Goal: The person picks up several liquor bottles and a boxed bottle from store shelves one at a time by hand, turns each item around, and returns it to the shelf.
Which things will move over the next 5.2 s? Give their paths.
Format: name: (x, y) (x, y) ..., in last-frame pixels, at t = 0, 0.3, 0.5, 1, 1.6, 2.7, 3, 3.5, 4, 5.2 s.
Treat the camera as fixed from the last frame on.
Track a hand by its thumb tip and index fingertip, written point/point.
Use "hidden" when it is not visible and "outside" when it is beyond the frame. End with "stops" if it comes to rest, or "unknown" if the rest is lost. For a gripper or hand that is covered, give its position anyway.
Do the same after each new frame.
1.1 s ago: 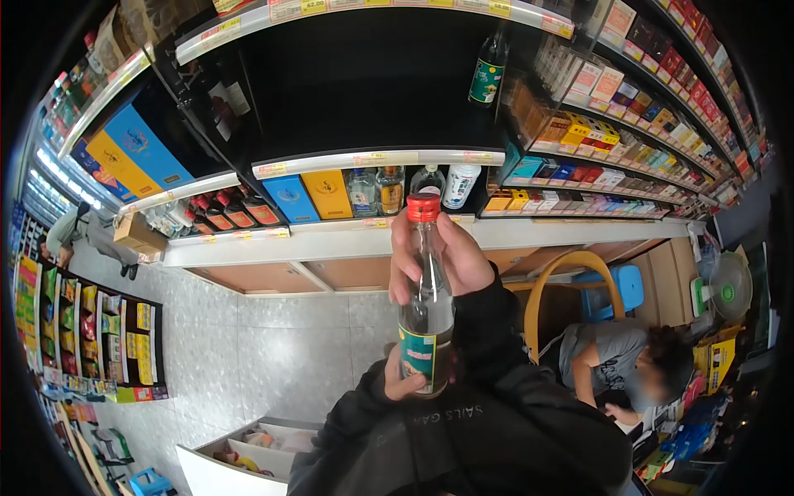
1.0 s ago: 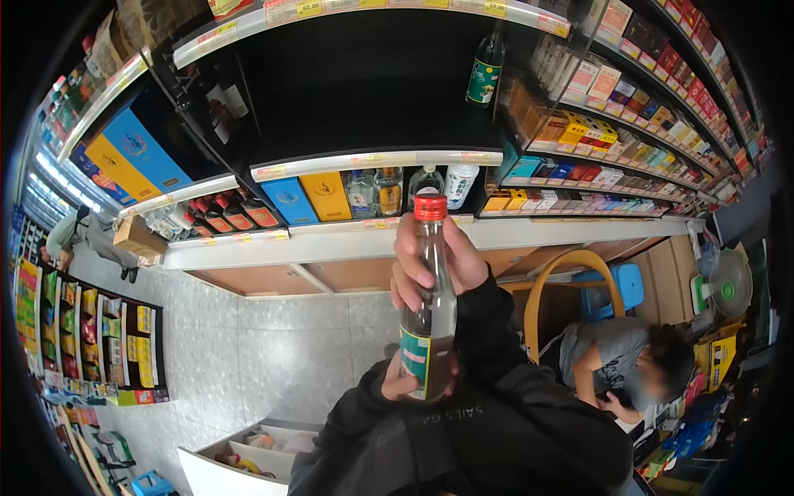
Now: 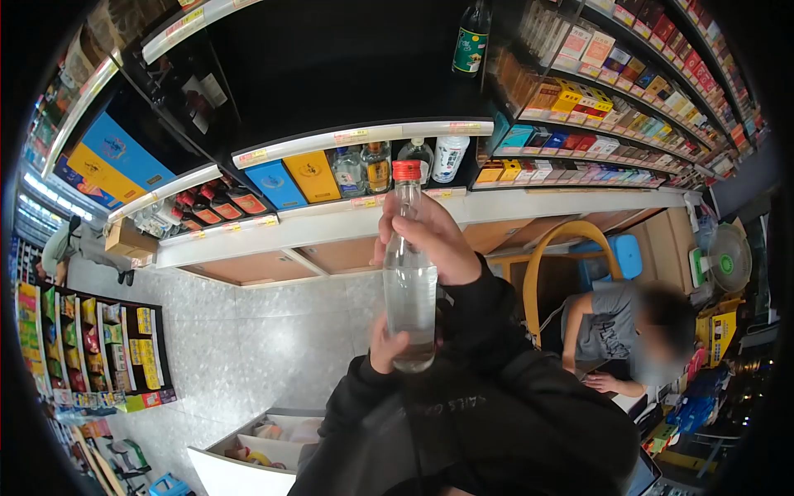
clear glass liquor bottle with red cap and green label: (411, 280) (394, 297) (394, 288) (391, 263) (399, 266) (444, 184) (443, 127) (450, 60) (467, 51) (484, 53)
left hand: (405, 337)/(422, 299) (353, 332)/(432, 317) (349, 322)/(426, 303) (370, 317)/(398, 291) (393, 325)/(416, 297) (459, 236)/(449, 202) (472, 158)/(455, 118) (472, 89)/(455, 58) (485, 81)/(466, 60) (482, 94)/(467, 54)
right hand: (401, 217)/(388, 212) (422, 239)/(381, 249) (406, 223)/(375, 236) (385, 198)/(374, 210) (393, 215)/(371, 203) (461, 218)/(457, 161) (475, 153)/(486, 96) (505, 154)/(502, 132) (496, 187)/(482, 175) (570, 101)/(536, 72)

